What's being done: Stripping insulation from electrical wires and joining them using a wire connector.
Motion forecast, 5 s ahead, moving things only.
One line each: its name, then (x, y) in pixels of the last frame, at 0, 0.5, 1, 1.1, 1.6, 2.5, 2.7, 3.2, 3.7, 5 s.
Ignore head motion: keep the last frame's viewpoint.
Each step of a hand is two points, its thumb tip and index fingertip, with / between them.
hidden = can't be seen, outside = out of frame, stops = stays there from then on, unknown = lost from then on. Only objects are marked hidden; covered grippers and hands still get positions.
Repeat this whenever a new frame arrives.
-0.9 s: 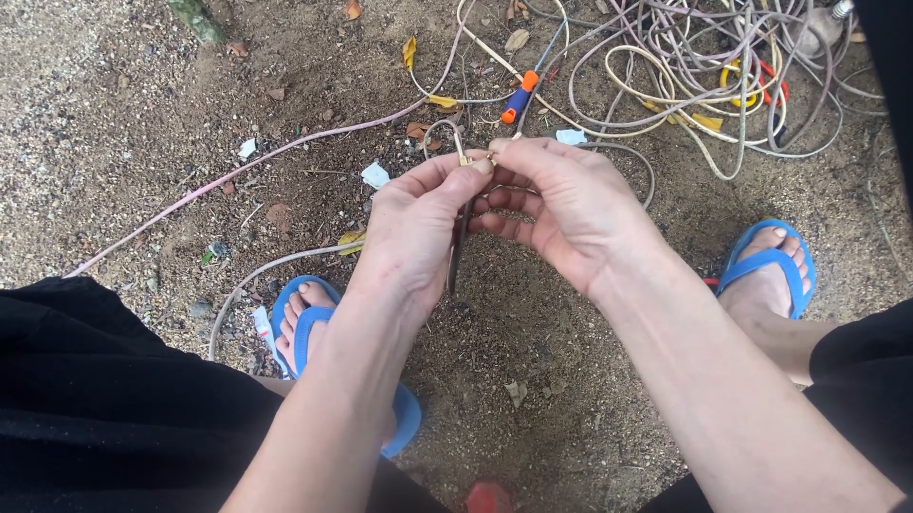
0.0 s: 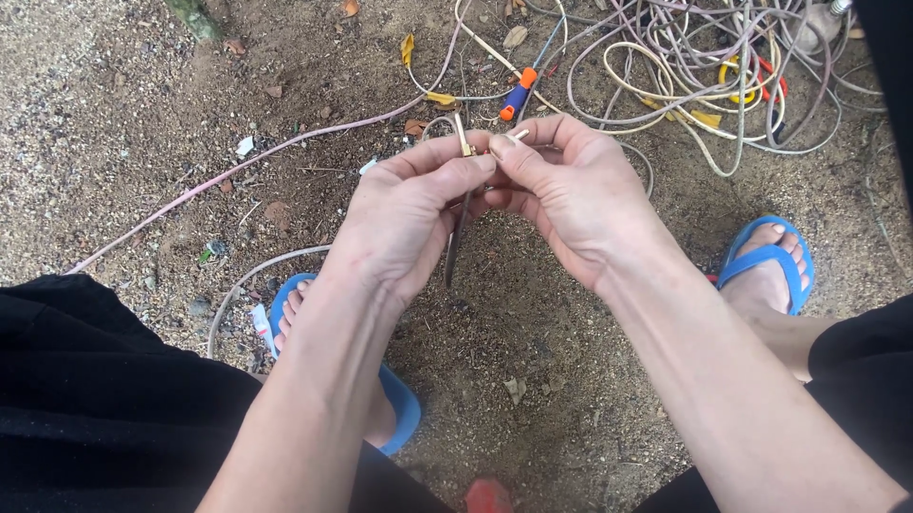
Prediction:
short dark cable spliced to white wires: (462, 211) (464, 203) (451, 226) (451, 232) (464, 183) (474, 169) (474, 164) (477, 160) (473, 201) (466, 200)
left hand: (495, 164)/(491, 140) (489, 156)/(486, 140) (488, 166)/(476, 160) (482, 170)/(472, 166) (486, 185)/(472, 159) (485, 180)/(472, 192) (485, 167)/(479, 181) (495, 171)/(488, 173) (482, 147)/(487, 150) (470, 164)/(481, 163)
right hand: (496, 145)/(514, 141) (489, 136)/(510, 130) (493, 145)/(494, 143) (492, 147)/(494, 147) (488, 183)/(483, 166) (496, 174)/(486, 167) (496, 166)/(488, 158) (485, 160)/(485, 156) (493, 143)/(492, 137) (483, 162)/(494, 156)

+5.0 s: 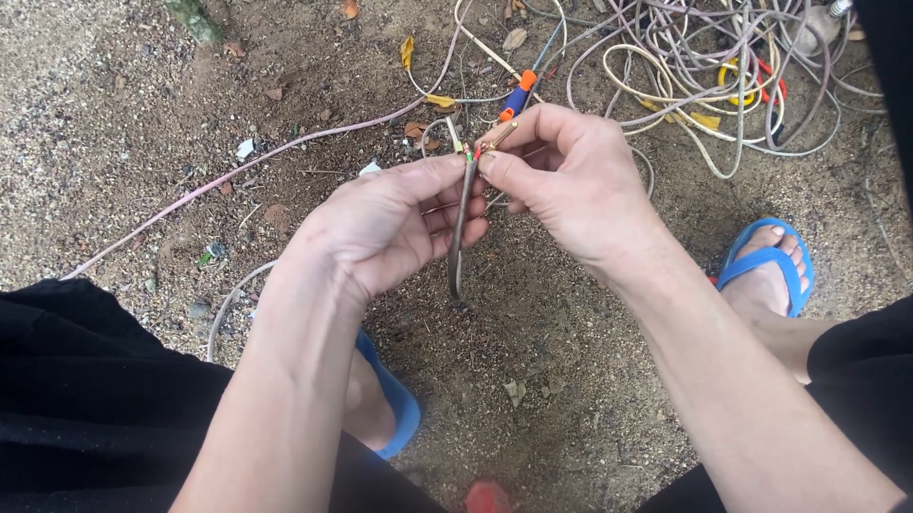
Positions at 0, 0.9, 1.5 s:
left hand: (469, 166)/(479, 165) (467, 153)/(480, 163) (435, 121)/(477, 169)
right hand: (482, 164)/(492, 158) (496, 138)/(494, 157) (499, 139)/(496, 163)

